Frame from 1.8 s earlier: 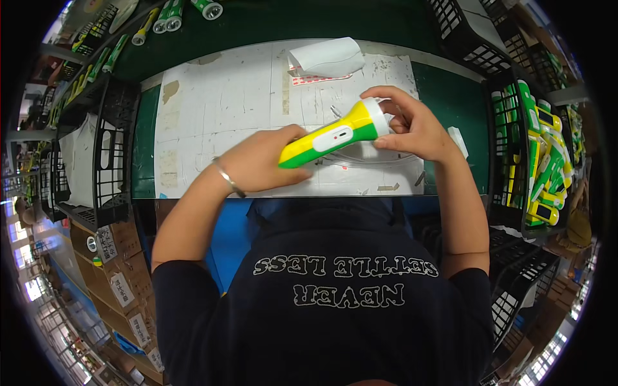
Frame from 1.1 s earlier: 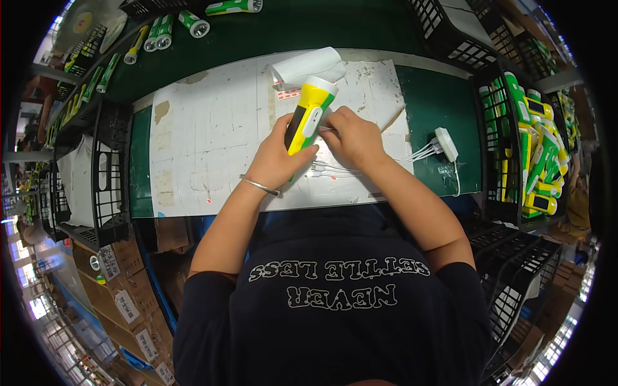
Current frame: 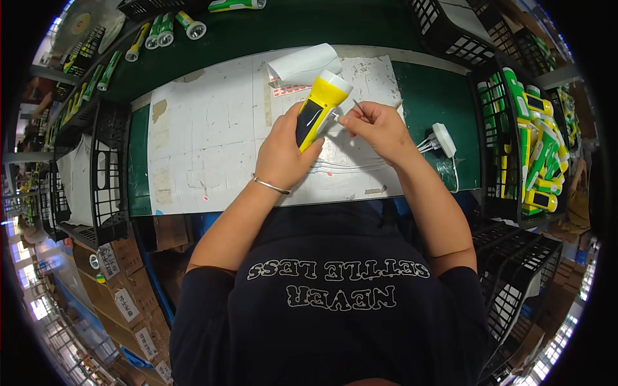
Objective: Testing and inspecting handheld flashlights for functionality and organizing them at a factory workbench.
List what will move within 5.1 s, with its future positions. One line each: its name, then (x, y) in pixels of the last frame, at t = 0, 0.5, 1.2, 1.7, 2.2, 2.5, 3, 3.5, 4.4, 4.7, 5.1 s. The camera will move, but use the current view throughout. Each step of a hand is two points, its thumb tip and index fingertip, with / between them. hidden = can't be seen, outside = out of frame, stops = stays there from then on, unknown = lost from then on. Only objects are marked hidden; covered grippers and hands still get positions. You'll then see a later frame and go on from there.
green and yellow flashlight: (320, 110) (322, 110) (487, 115) (537, 153) (534, 148) stops
green and yellow flashlight: (190, 25) (190, 25) (190, 25) (185, 22) (210, 18) (322, 135) (310, 138) (317, 135) (307, 139) (318, 140) (294, 141)
white multi-head charging cable: (372, 164) (374, 165) (367, 151) stops
left hand: (319, 143)/(301, 104) (317, 142)/(301, 104) (307, 85)/(296, 59) (219, 45)/(207, 27) (178, 15)/(185, 11) (320, 99)/(339, 110) (312, 108)/(327, 116) (319, 103)/(330, 104) (326, 122)/(319, 102) (292, 168)/(295, 132) (308, 160)/(297, 126)
right hand: (339, 122)/(347, 127) (339, 120)/(344, 127) (438, 142)/(455, 118) (531, 170)/(542, 178) (475, 119)/(483, 101) (370, 148)/(378, 119) (372, 160)/(378, 139) (351, 157)/(357, 156) (350, 116)/(371, 122) (355, 152)/(348, 102) (330, 137)/(331, 99)

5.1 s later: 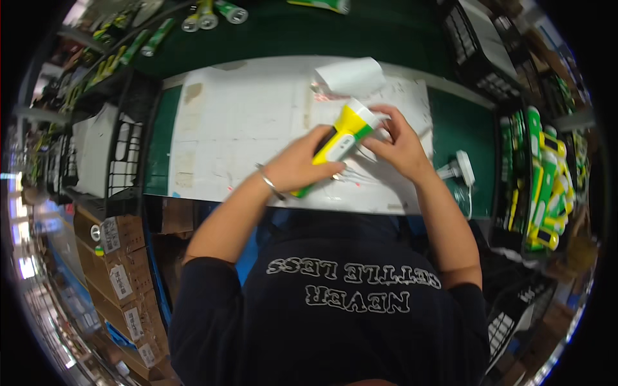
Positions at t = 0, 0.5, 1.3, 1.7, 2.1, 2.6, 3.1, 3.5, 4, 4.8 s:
green and yellow flashlight: (336, 147) (350, 133) (364, 126) (359, 119) (438, 143) (557, 188) (556, 199) (560, 187) stops
green and yellow flashlight: (229, 11) (229, 11) (229, 11) (229, 11) (229, 11) (229, 11) (240, 3) outside (382, 106) (375, 149)
white multi-head charging cable: (367, 174) (386, 181) (398, 181) (394, 182) (396, 172) stops
left hand: (341, 168)/(335, 133) (361, 156)/(348, 126) (360, 153)/(349, 115) (353, 141)/(340, 108) (377, 105)/(363, 62) (281, 31)/(260, 14) (255, 33)/(245, 17) (244, 4)/outside (344, 82)/(367, 83) (360, 106)/(370, 112)
right hand: (365, 149)/(370, 113) (379, 139)/(382, 141) (377, 142)/(380, 149) (375, 144)/(380, 150) (408, 184)/(426, 149) (542, 199)/(551, 210) (548, 210)/(558, 217) (558, 165)/(563, 157) (351, 154)/(358, 145) (389, 167)/(392, 163)

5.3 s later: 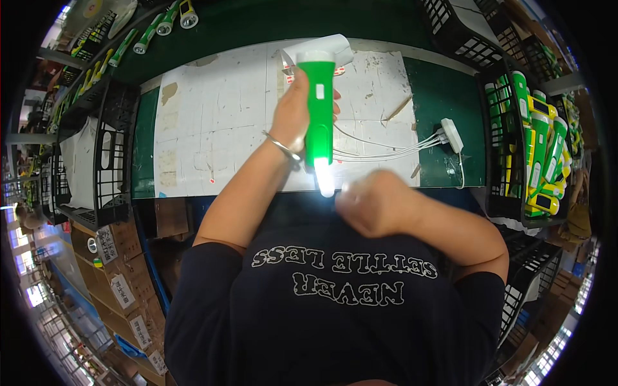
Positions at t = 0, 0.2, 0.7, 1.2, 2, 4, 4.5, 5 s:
green and yellow flashlight: (320, 111) (319, 102) (343, 113) (313, 127) (325, 100) (554, 184) (558, 179) (558, 179)
green and yellow flashlight: hidden hidden hidden hidden hidden outside (357, 30) (329, 101)
left hand: (291, 67)/(333, 90) (295, 62)/(332, 80) (354, 131)/(346, 99) (303, 161)/(308, 128) (318, 133)/(310, 94) (338, 2)/outside (350, 12)/(363, 24) (320, 70)/(341, 88)
right hand: (347, 213)/(356, 207) (331, 192)/(348, 178) (369, 118)/(372, 89) (356, 135)/(346, 93) (343, 113)/(349, 118) (565, 195)/(566, 200) (571, 180)/(572, 179) (398, 131)/(397, 127)

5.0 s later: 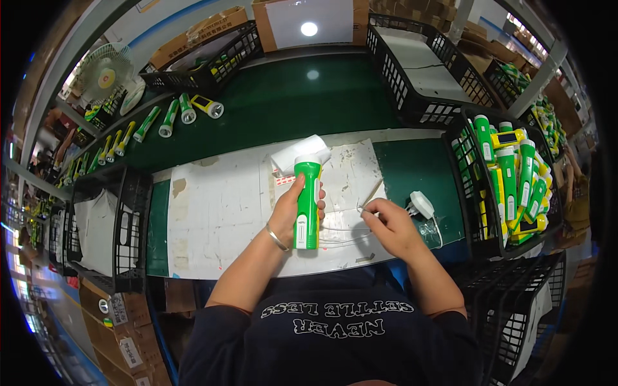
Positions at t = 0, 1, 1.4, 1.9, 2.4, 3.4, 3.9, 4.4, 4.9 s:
green and yellow flashlight: (307, 203) (303, 214) (313, 220) (291, 214) (300, 198) (237, 177) (162, 189) hidden hidden
left hand: (300, 174)/(319, 186) (302, 192)/(311, 189) (316, 234)/(310, 210) (287, 246)/(284, 221) (300, 229)/(286, 201) (276, 214)/(235, 176) (157, 181)/(144, 157) unknown
right hand: (366, 217)/(366, 213) (314, 226)/(333, 227) (332, 224)/(326, 189) (317, 222)/(315, 193) (324, 207)/(323, 202) (332, 216)/(335, 216) (329, 215)/(333, 213) (333, 205)/(335, 204) (344, 207)/(346, 207)

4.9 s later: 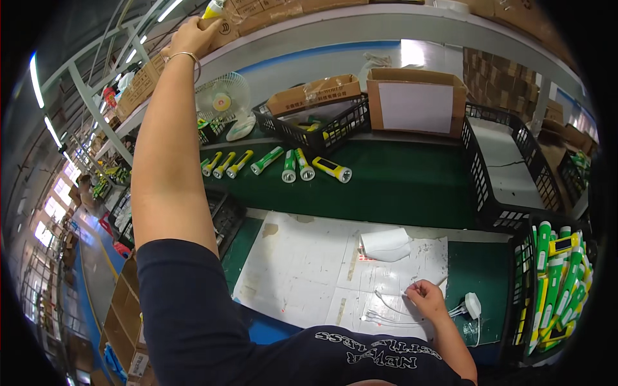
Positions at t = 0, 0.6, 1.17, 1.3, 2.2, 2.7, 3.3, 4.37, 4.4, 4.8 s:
green and yellow flashlight: (209, 14) (212, 8) (134, 47) (150, 50) hidden hidden hidden hidden hidden hidden
green and yellow flashlight: (289, 165) (289, 165) (289, 165) (289, 165) (290, 163) (288, 188) (382, 281) (372, 290) (371, 287) (372, 294)
white multi-head charging cable: (406, 318) (403, 315) (400, 313) (399, 310) (396, 309) (409, 317) stops
left hand: (217, 22)/(200, 21) (216, 12)/outside (136, 44)/(125, 36) (140, 54)/(137, 50) (300, 177)/(290, 163) (282, 184)/(277, 174) (378, 259)/(393, 262) (370, 266)/(383, 270) (368, 264)/(382, 268) (382, 281)/(385, 276)
right hand: (407, 293)/(409, 293) (405, 286)/(407, 286) (399, 288)/(402, 289) (403, 287)/(405, 288) (403, 295)/(406, 295) (395, 279)/(402, 268) (381, 304)/(374, 307) (366, 345)/(379, 343) (365, 347)/(377, 344) (386, 299)/(402, 304)

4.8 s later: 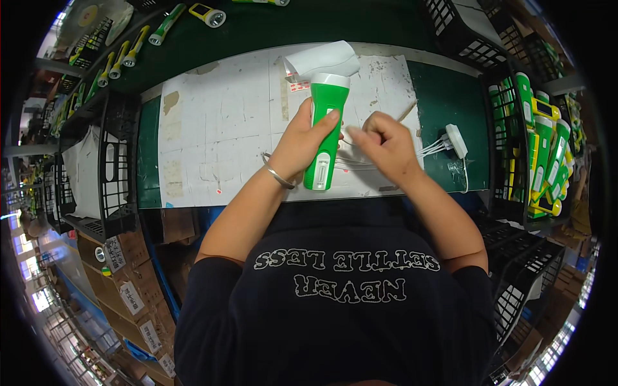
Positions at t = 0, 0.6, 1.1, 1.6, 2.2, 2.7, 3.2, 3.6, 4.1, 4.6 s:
green and yellow flashlight: (325, 132) (337, 134) (325, 119) (339, 115) (293, 86) (564, 128) (565, 172) hidden hidden hidden
green and yellow flashlight: (261, 2) (261, 2) (261, 2) (261, 2) (261, 2) (261, 2) outside outside (305, 114) (331, 126)
white multi-head charging cable: (425, 151) (425, 151) (408, 157) (382, 166) (373, 166) (384, 155) stops
left hand: (335, 112)/(336, 104) (298, 162)/(298, 131) (318, 160)/(312, 121) (328, 153)/(324, 107) (322, 120)/(302, 91) (299, 76)/(307, 63) (290, 10)/outside outside (323, 73)/(343, 84) (336, 87)/(353, 105)
right hand: (349, 135)/(373, 140) (372, 144)/(372, 95) (340, 136)/(344, 124) (363, 126)/(361, 133) (361, 141)/(365, 134) (552, 146)/(549, 150) (572, 169)/(579, 170) (525, 150)/(538, 133) (427, 133)/(435, 112) (400, 150)/(403, 143)

